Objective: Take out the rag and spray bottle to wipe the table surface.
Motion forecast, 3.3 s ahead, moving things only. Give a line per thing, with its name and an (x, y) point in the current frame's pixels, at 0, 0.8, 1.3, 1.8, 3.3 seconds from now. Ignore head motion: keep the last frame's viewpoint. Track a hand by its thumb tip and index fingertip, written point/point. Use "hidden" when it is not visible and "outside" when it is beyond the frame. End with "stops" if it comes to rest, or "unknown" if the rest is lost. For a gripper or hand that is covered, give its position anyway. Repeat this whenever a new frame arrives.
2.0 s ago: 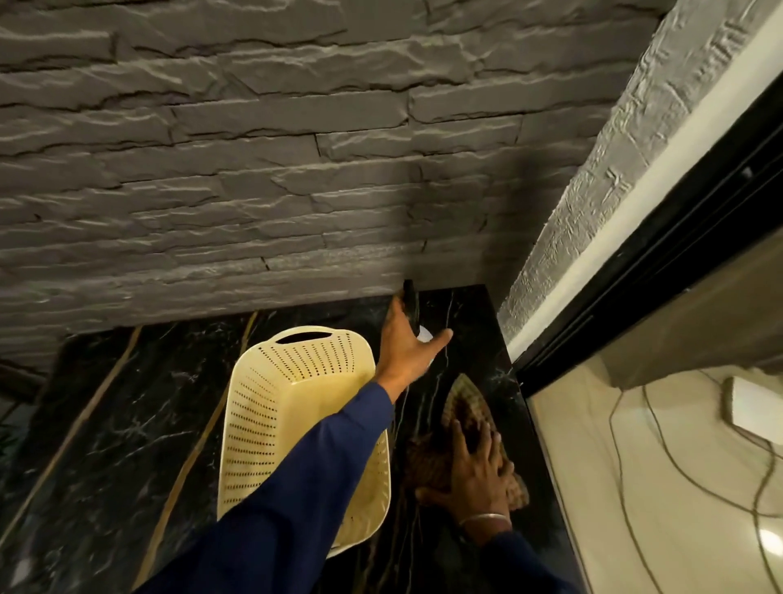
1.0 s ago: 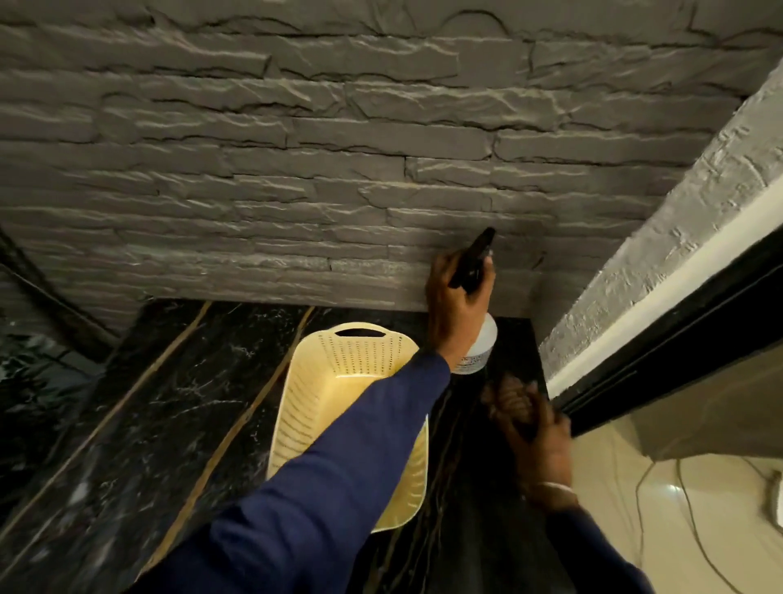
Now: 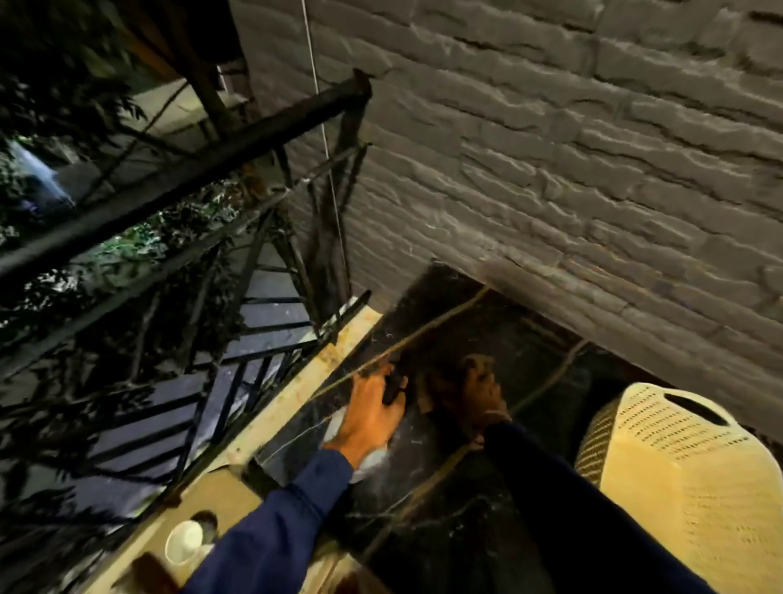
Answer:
white spray bottle with black trigger: (365, 441) (396, 431) (364, 417) (340, 441) outside
brown checked rag: (448, 385) (464, 328) (387, 316) (478, 306) (314, 450)
left hand: (401, 387)/(403, 381) (411, 375)/(413, 381) (376, 360)/(376, 364) (366, 374)/(364, 387) (268, 511)/(262, 524)
right hand: (431, 389)/(461, 365) (445, 340)/(457, 317) (376, 331)/(385, 317) (455, 314)/(475, 300) (286, 493)/(292, 453)

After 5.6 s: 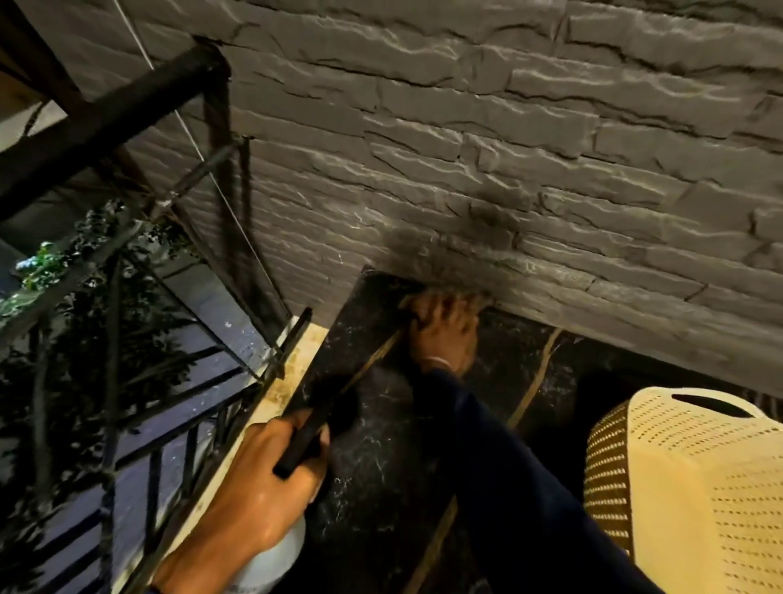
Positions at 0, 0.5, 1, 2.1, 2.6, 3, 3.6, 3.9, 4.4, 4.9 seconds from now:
white spray bottle with black trigger: hidden (324, 477) (419, 514) (566, 366) (633, 451) (602, 451) (436, 407) stops
brown checked rag: hidden (418, 427) (505, 581) outside outside outside outside stops
cream plastic basket: (691, 496) (691, 496) (691, 496) (691, 496) (691, 496) (691, 496) (716, 542) (705, 539) outside (481, 528)

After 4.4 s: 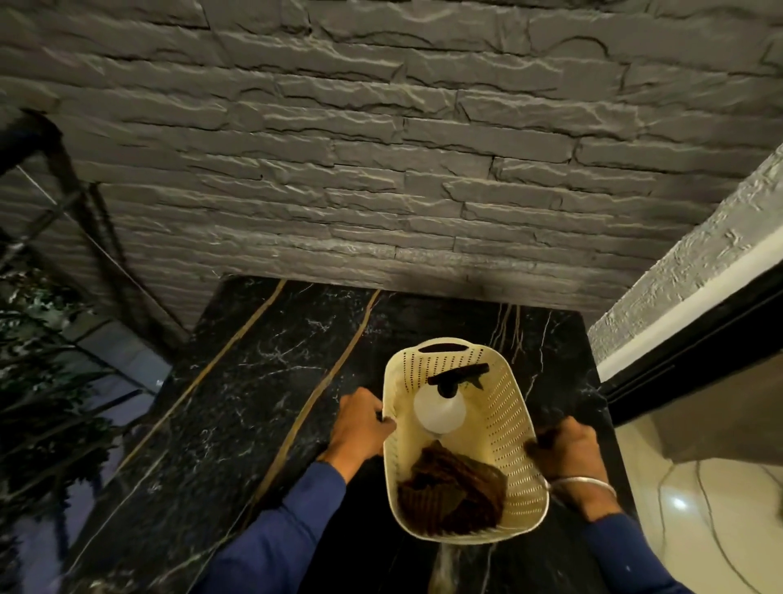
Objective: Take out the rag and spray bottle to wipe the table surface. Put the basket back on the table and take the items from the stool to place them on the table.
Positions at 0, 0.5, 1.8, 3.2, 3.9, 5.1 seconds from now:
cream plastic basket: (460, 441) (282, 418) (223, 445) stops
white cup: hidden hidden outside outside (57, 391) (417, 290)
small clear glass: hidden hidden hidden outside (280, 349) (456, 297)
left hand: (392, 424)/(388, 424) (215, 391)/(219, 389) outside/(3, 522) outside (167, 413)/(133, 326) (429, 312)/(413, 284)
right hand: (528, 448)/(536, 442) (347, 434)/(351, 450) (65, 505)/(82, 492) outside (252, 387)/(299, 320) (446, 303)/(456, 291)

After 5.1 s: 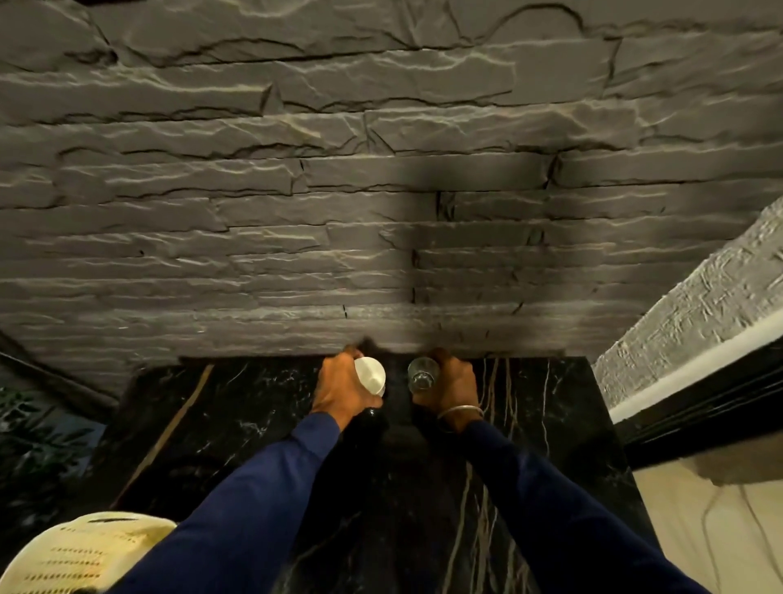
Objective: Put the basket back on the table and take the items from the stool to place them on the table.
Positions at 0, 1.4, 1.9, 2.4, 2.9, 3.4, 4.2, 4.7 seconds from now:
white cup: outside outside outside outside outside outside (516, 397) (493, 379)
wooden napkin holder with napkins: outside outside outside outside outside hidden (281, 403) (296, 388)
left hand: (388, 404)/(366, 363) outside outside outside outside unknown
right hand: (410, 387)/(423, 366) outside outside outside outside unknown

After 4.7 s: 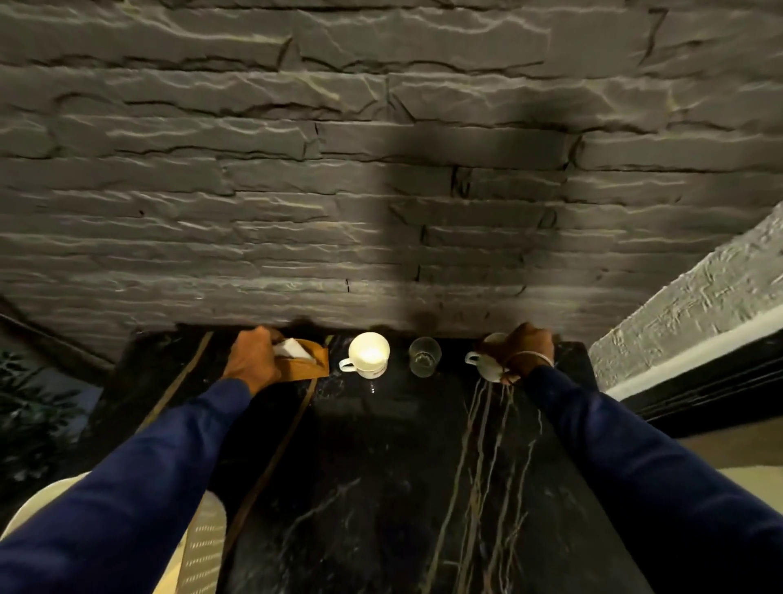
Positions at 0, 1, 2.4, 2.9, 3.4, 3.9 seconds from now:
cream plastic basket: (159, 545) (159, 545) (166, 548) outside outside outside
white cup: (492, 359) (490, 361) (462, 450) hidden hidden hidden
wooden napkin holder with napkins: (297, 359) (301, 353) (264, 378) (264, 378) hidden hidden
left hand: (284, 372)/(282, 343) (281, 369)/(289, 311) outside outside outside outside
right hand: (470, 344)/(504, 356) (471, 350)/(520, 340) (115, 508)/(136, 467) outside outside outside

